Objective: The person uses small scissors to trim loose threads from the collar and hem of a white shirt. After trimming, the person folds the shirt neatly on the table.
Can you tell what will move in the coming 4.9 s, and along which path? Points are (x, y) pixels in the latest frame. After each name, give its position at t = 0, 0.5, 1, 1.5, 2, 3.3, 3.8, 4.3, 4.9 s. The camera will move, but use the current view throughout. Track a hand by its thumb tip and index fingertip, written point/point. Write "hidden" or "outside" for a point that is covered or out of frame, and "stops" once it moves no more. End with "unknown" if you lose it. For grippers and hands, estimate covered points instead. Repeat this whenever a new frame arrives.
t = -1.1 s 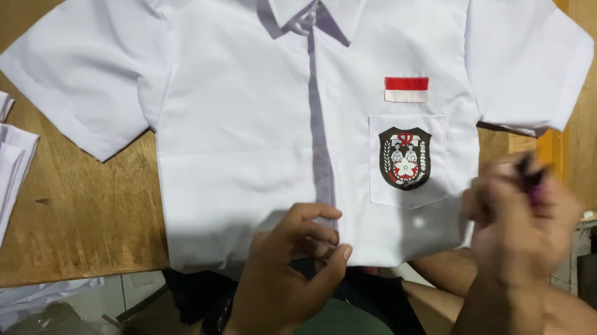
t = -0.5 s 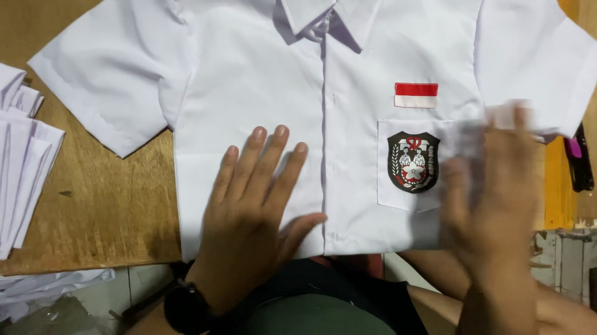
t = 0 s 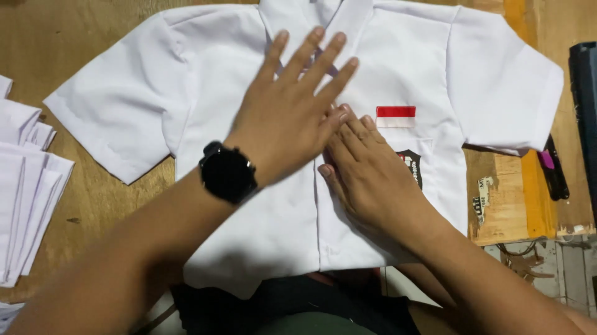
left hand: (349, 117)/(351, 65) (362, 127)/(353, 31) (255, 4)/outside outside/(168, 26) (138, 98)/(117, 149) (411, 155)/(405, 62) (406, 110)/(398, 8) (383, 140)/outside (376, 142)/outside
right hand: (325, 163)/(323, 118) (449, 44)/(457, 6) (478, 13)/(486, 13) outside (483, 95)/(504, 137) (478, 45)/(508, 22) (407, 95)/(399, 56) (428, 80)/(433, 25) (411, 56)/(412, 27)

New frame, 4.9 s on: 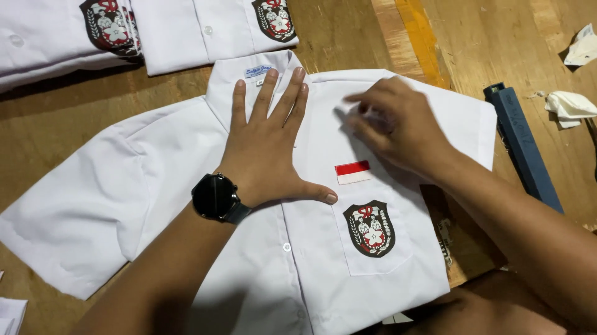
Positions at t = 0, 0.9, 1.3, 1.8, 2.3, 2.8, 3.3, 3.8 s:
left hand: (338, 206)/(305, 84) (338, 206)/(309, 84) (339, 204)/(308, 84) (337, 204)/(307, 83) (338, 205)/(307, 85) (302, 207)/(308, 139) outside/(229, 298) (76, 187)/(39, 194)
right hand: (353, 125)/(347, 101) (465, 63)/(480, 47) (353, 149)/(352, 141) (455, 80)/(460, 78) (417, 176)/(453, 132) (319, 258)/(320, 204) (256, 298)/(222, 274) outside/(166, 283)

